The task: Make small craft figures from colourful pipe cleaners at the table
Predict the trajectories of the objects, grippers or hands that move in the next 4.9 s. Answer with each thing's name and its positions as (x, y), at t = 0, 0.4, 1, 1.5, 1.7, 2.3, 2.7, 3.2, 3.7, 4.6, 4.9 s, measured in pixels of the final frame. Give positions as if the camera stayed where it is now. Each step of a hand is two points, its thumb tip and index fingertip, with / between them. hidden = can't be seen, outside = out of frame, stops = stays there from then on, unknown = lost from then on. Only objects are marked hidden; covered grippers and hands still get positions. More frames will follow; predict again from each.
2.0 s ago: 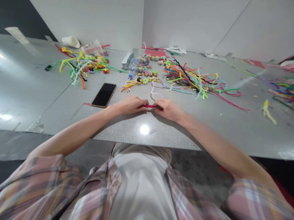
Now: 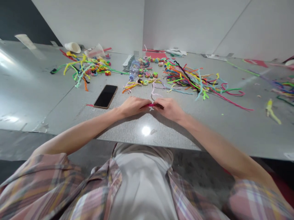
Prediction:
stick wrapped in magenta pipe cleaner: (152, 105) (152, 102) (152, 103) (150, 106) (149, 108) (151, 104) (149, 101) (139, 83) (134, 77) (139, 86) (149, 97)
pale lilac pipe cleaner: (153, 94) (153, 94) (153, 94) (153, 94) (154, 94) (154, 92) (155, 83) (152, 87) (148, 89) (149, 91) (151, 99)
left hand: (148, 107)/(147, 106) (146, 104)/(148, 101) (148, 104)/(147, 104) (148, 107)/(145, 107) (147, 109)/(144, 109) (148, 111)/(146, 112) (147, 103)/(146, 104) (135, 80)/(140, 88) (126, 72)/(138, 83) (138, 84)/(141, 91) (148, 96)/(149, 100)
right hand: (153, 106)/(154, 108) (155, 104)/(155, 106) (154, 105)/(154, 106) (153, 108)/(153, 109) (154, 105)/(153, 106) (165, 93)/(165, 95) (171, 84)/(172, 87) (168, 89)/(169, 90) (163, 93)/(166, 96) (163, 102)/(160, 91) (150, 103)/(150, 105)

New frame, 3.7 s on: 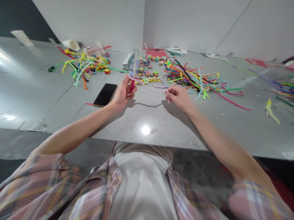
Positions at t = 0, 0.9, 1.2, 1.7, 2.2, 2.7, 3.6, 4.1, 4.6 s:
stick wrapped in magenta pipe cleaner: (134, 76) (140, 85) (149, 96) (149, 97) (148, 97) (149, 97) (153, 114) (151, 106) (151, 100)
pale lilac pipe cleaner: (148, 88) (149, 90) (151, 98) (153, 100) (155, 100) (154, 100) (153, 108) (152, 104) (153, 99)
left hand: (126, 71)/(138, 82) (139, 82)/(141, 90) (149, 95)/(149, 99) (150, 99)/(150, 101) (149, 101)/(150, 101) (151, 101)/(147, 100) (150, 114)/(147, 116) (151, 107)/(145, 111) (152, 99)/(150, 104)
right hand: (163, 92)/(167, 96) (164, 101)/(161, 90) (150, 102)/(150, 105) (153, 102)/(152, 104) (156, 101)/(156, 106) (157, 101)/(158, 108) (153, 108)/(154, 110) (154, 105)/(153, 107) (153, 103)/(151, 105)

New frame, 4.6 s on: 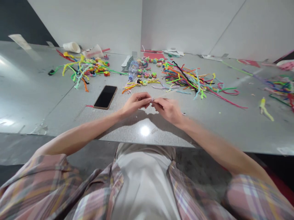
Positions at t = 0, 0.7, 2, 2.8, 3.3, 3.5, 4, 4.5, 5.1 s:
stick wrapped in magenta pipe cleaner: (151, 101) (150, 106) (149, 106) (150, 101) (149, 110) (149, 108) (147, 95) (149, 106) (148, 101)
pale lilac pipe cleaner: (153, 100) (151, 105) (151, 106) (152, 100) (151, 110) (151, 108) (150, 99) (152, 104) (151, 101)
left hand: (152, 100)/(150, 105) (149, 108)/(146, 111) (148, 107)/(144, 110) (150, 99)/(148, 106) (147, 110)/(149, 113) (146, 107)/(149, 108) (147, 94)/(148, 99) (146, 106)/(148, 108) (144, 102)/(145, 104)

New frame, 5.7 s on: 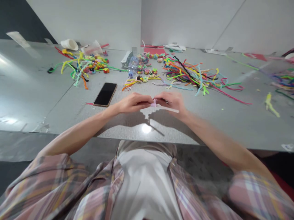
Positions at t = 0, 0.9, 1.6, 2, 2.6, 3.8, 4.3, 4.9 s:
stick wrapped in magenta pipe cleaner: (152, 105) (148, 94) (151, 102) (151, 108) (150, 93) (151, 101) (152, 105) (152, 99)
pale lilac pipe cleaner: (154, 103) (151, 94) (153, 101) (153, 107) (152, 93) (153, 100) (154, 104) (154, 99)
left hand: (149, 104)/(151, 106) (147, 95)/(147, 98) (145, 104)/(150, 104) (142, 107)/(151, 108) (146, 97)/(153, 94) (153, 103)/(151, 104) (152, 107)/(148, 108) (154, 99)/(149, 106)
right hand: (155, 101)/(152, 102) (156, 99)/(152, 100) (155, 103)/(155, 104) (155, 105)/(156, 107) (155, 100)/(151, 97) (154, 103)/(153, 103) stops

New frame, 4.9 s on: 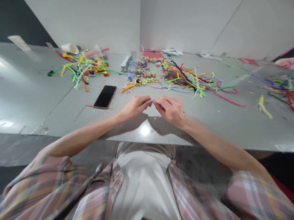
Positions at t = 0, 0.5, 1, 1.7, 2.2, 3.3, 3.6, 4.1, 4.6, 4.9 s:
stick wrapped in magenta pipe cleaner: (151, 101) (151, 104) (147, 109) (150, 101) (149, 102) (149, 102) (150, 100) (149, 104) (149, 116) (148, 107)
pale lilac pipe cleaner: (153, 101) (153, 104) (148, 108) (151, 101) (150, 102) (151, 102) (152, 100) (151, 103) (151, 116) (150, 107)
left hand: (153, 102)/(148, 108) (153, 103)/(146, 110) (148, 111)/(141, 113) (153, 99)/(146, 107) (149, 100)/(144, 108) (149, 102)/(144, 107) (153, 99)/(146, 106) (150, 104)/(150, 111) (149, 118)/(148, 120) (148, 109)/(143, 112)
right hand: (155, 105)/(153, 106) (154, 107)/(153, 109) (150, 109)/(150, 111) (154, 107)/(149, 105) (152, 111)/(149, 110) (152, 104)/(151, 106) (153, 106)/(149, 106) (154, 109)/(154, 108) (150, 114)/(151, 115) (149, 109)/(151, 110)

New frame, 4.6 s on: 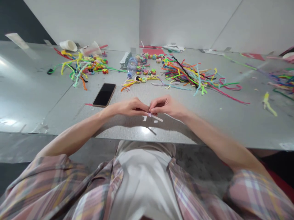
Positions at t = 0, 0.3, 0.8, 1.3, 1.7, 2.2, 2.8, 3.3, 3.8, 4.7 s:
stick wrapped in magenta pipe cleaner: (148, 114) (148, 105) (148, 102) (147, 102) (147, 104) (144, 100) (149, 97) (148, 97) (148, 98) (147, 102)
pale lilac pipe cleaner: (150, 114) (149, 104) (149, 102) (149, 102) (148, 104) (149, 100) (154, 98) (154, 99) (153, 99) (149, 102)
left hand: (149, 116)/(147, 118) (148, 107)/(142, 110) (147, 103)/(142, 106) (148, 103)/(141, 107) (148, 105)/(140, 111) (140, 104)/(140, 100) (138, 96)/(138, 95) (137, 95)/(136, 98) (138, 97)/(135, 101) (144, 105)/(142, 104)
right hand: (150, 112)/(151, 112) (148, 107)/(150, 107) (151, 104)/(151, 105) (150, 105)/(150, 105) (150, 107)/(150, 107) (155, 102)/(155, 104) (159, 99)/(161, 104) (158, 100)/(161, 104) (159, 100)/(159, 103) (153, 104)/(153, 104)

